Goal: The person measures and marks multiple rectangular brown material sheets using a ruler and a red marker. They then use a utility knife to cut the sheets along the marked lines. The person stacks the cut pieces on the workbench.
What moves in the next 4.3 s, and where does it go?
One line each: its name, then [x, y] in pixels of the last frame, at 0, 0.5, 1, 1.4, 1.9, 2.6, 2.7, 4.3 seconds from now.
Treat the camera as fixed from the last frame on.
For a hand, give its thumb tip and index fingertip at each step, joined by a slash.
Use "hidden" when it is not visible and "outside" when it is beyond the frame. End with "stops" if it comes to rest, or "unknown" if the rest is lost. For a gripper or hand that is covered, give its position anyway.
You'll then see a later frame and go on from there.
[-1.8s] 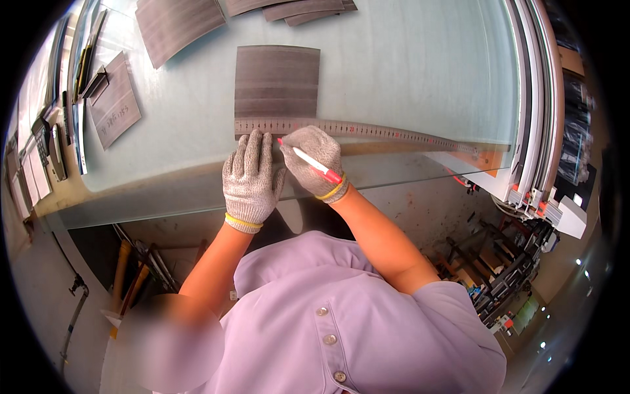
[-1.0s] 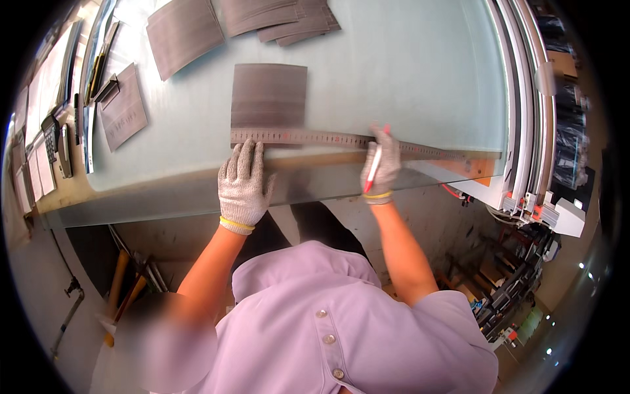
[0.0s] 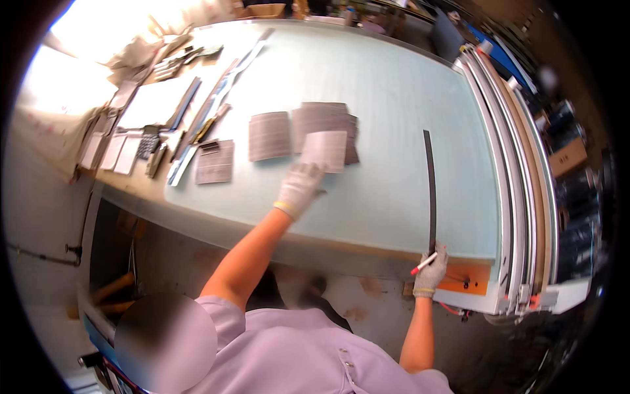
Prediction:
long steel ruler: [432, 192] [292, 232] [180, 154] [188, 128] [195, 115] stops
red and white marker: [425, 263] [310, 242] [228, 217] [183, 192] [163, 172] stops
yellow and black utility knife: [206, 130] [206, 130] [206, 130] [206, 130] [220, 125] [373, 226] [372, 228] [414, 217]
short brown straightedge bar: [219, 117] [219, 117] [219, 117] [219, 117] [219, 117] [215, 123] [219, 124] [227, 146]
left hand: [317, 190]/[323, 165] [214, 241]/[214, 238] [164, 211]/[157, 209] [159, 182]/[151, 173] [193, 174]/[193, 164] [213, 146]/[210, 143] [217, 144]/[213, 141] [234, 168]/[229, 153]
right hand: [425, 255]/[436, 242] [313, 230]/[310, 216] [231, 214]/[234, 199] [189, 184]/[189, 173] [216, 133]/[239, 123] [366, 239]/[384, 230] [366, 239]/[383, 231] [295, 211]/[309, 198]

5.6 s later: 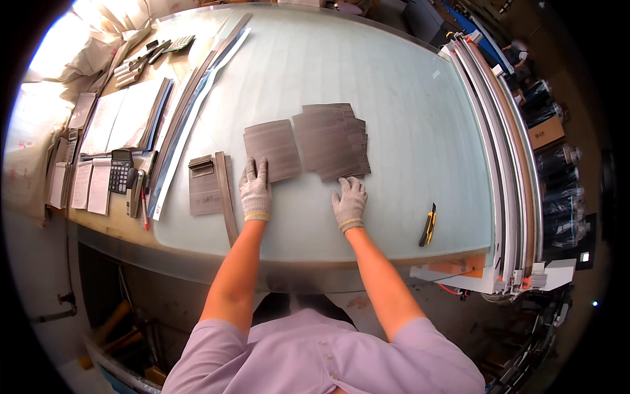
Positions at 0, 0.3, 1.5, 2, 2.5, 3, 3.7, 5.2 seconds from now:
yellow and black utility knife: [428, 227] [428, 227] [454, 217] [486, 214] [493, 218] stops
short brown straightedge bar: [225, 199] [225, 199] [225, 199] [225, 199] [225, 199] [244, 187] [313, 193] [313, 193]
brown sheet with handwriting: [209, 187] [209, 187] [209, 187] [209, 187] [209, 187] [209, 187] [218, 173] [291, 253]
metal bulldog clip: [201, 165] [201, 165] [201, 165] [201, 165] [201, 165] [201, 165] [194, 169] [231, 196]
neat stack of brown sheets: [272, 151] [273, 153] [323, 148] [414, 162] [430, 164] stops
loose pile of brown sheets: [332, 141] [331, 141] [366, 145] [441, 161] [455, 156] stops
left hand: [267, 182]/[263, 159] [278, 187]/[270, 163] [310, 149]/[289, 129] [400, 163]/[384, 143] [387, 166]/[366, 155] [254, 215]/[241, 205] [220, 189]/[202, 176] [288, 262]/[275, 247]
right hand: [333, 195]/[339, 180] [308, 178]/[308, 174] [444, 220]/[455, 218] [478, 221]/[486, 218] [474, 221]/[484, 216] [441, 223]/[448, 215] [441, 228]/[448, 220] [426, 224]/[433, 215]

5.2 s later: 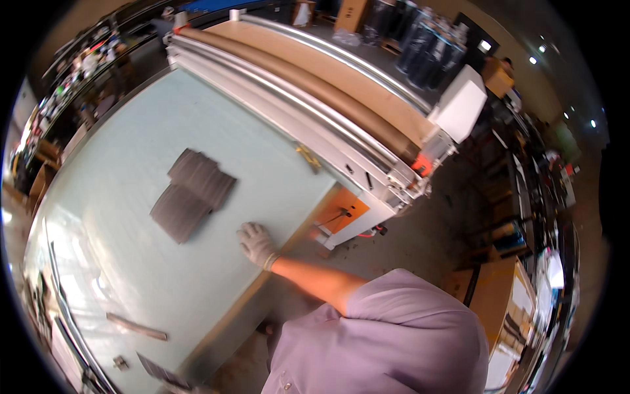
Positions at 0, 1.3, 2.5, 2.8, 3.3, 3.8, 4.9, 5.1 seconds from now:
brown sheet with handwriting: [162, 372] [150, 286] stops
small stack of brown sheets: hidden hidden [223, 268] [224, 268] [223, 270] [222, 269] [240, 234] [242, 247]
left hand: [175, 374]/[161, 371] [171, 296]/[152, 294] [216, 278]/[218, 276] [218, 279]/[219, 277] [218, 280]/[219, 278] [213, 278]/[214, 278] [222, 246]/[216, 238] [231, 265]/[223, 254]
right hand: [243, 245]/[241, 232] [199, 224]/[192, 219] [209, 242]/[197, 229] [204, 217]/[197, 211] [219, 181]/[202, 162] [234, 225]/[225, 223] [269, 223]/[263, 214] [264, 235]/[252, 216]

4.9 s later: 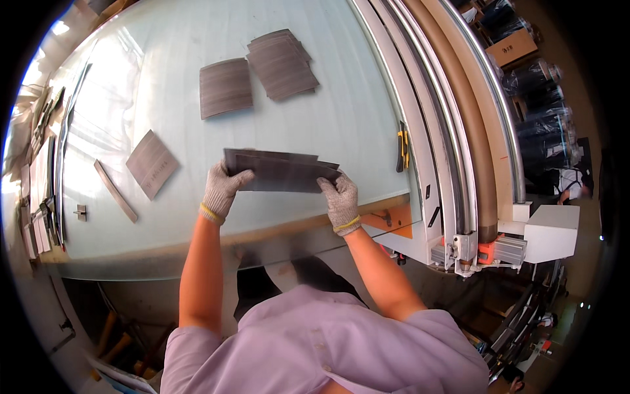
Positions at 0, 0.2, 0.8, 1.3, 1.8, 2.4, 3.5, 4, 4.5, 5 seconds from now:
small stack of brown sheets: [282, 171] [274, 186] [268, 192] [271, 189] [259, 193] [264, 189] [260, 202] [260, 183] stops
left hand: [253, 171]/[253, 156] [248, 196]/[249, 178] [255, 205]/[258, 194] [256, 203]/[258, 195] [251, 198]/[252, 193] [248, 200]/[252, 190] [246, 194]/[249, 183] [237, 199]/[240, 190] stops
right hand: [319, 182]/[320, 168] [306, 190]/[308, 162] [290, 198]/[286, 190] [295, 193]/[292, 176] [284, 192]/[276, 176] [285, 190]/[279, 181] [275, 199]/[269, 192] [283, 193]/[284, 193] [275, 190]/[270, 181] [274, 186]/[272, 164]

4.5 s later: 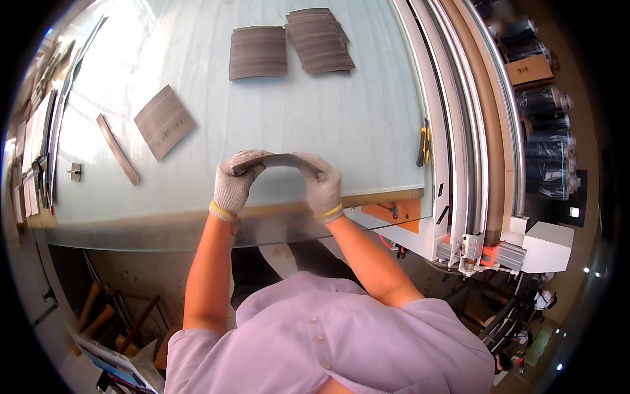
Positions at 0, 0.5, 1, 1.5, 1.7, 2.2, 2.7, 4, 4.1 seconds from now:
small stack of brown sheets: [280, 160] [279, 162] [275, 161] [270, 159] [266, 154] [265, 156] [262, 160] [322, 219] [324, 223]
left hand: [262, 166]/[267, 155] [258, 169]/[262, 159] [235, 177]/[244, 152] [240, 172]/[229, 155] [248, 178]/[234, 153] [255, 183]/[246, 154] [256, 184]/[247, 153] [291, 214]/[305, 180] [294, 217]/[309, 183]
right hand: [300, 165]/[295, 154] [302, 160]/[304, 137] [307, 163]/[296, 166] [299, 164]/[291, 167] [292, 153]/[290, 156] [290, 166]/[288, 134] [294, 177]/[257, 131] [336, 243]/[333, 250] [333, 244]/[329, 251]

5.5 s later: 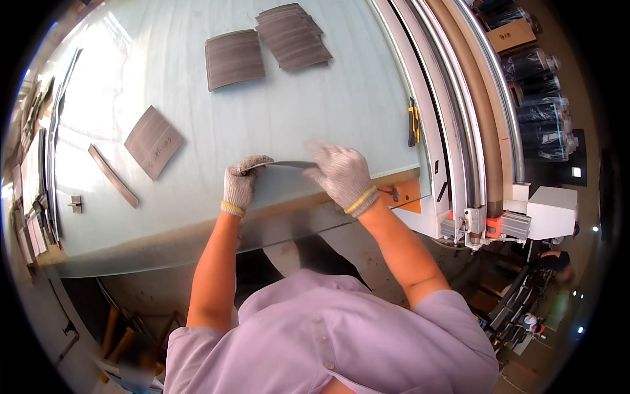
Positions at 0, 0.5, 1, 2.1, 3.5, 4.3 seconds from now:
short brown straightedge bar: [112, 176] [112, 176] [112, 176] [203, 217] [251, 164] [253, 164]
small stack of brown sheets: [282, 164] [252, 161] [252, 163] [248, 162] [259, 164] [259, 164]
left hand: [261, 169]/[268, 161] [245, 184]/[239, 167] [249, 185]/[241, 167] [232, 245]/[236, 248] [226, 169]/[227, 147] [222, 171]/[227, 148]
right hand: [310, 167]/[312, 147] [274, 160]/[275, 168] [278, 172]/[252, 144] [279, 173]/[250, 143] [283, 225]/[287, 204] [281, 225]/[284, 206]

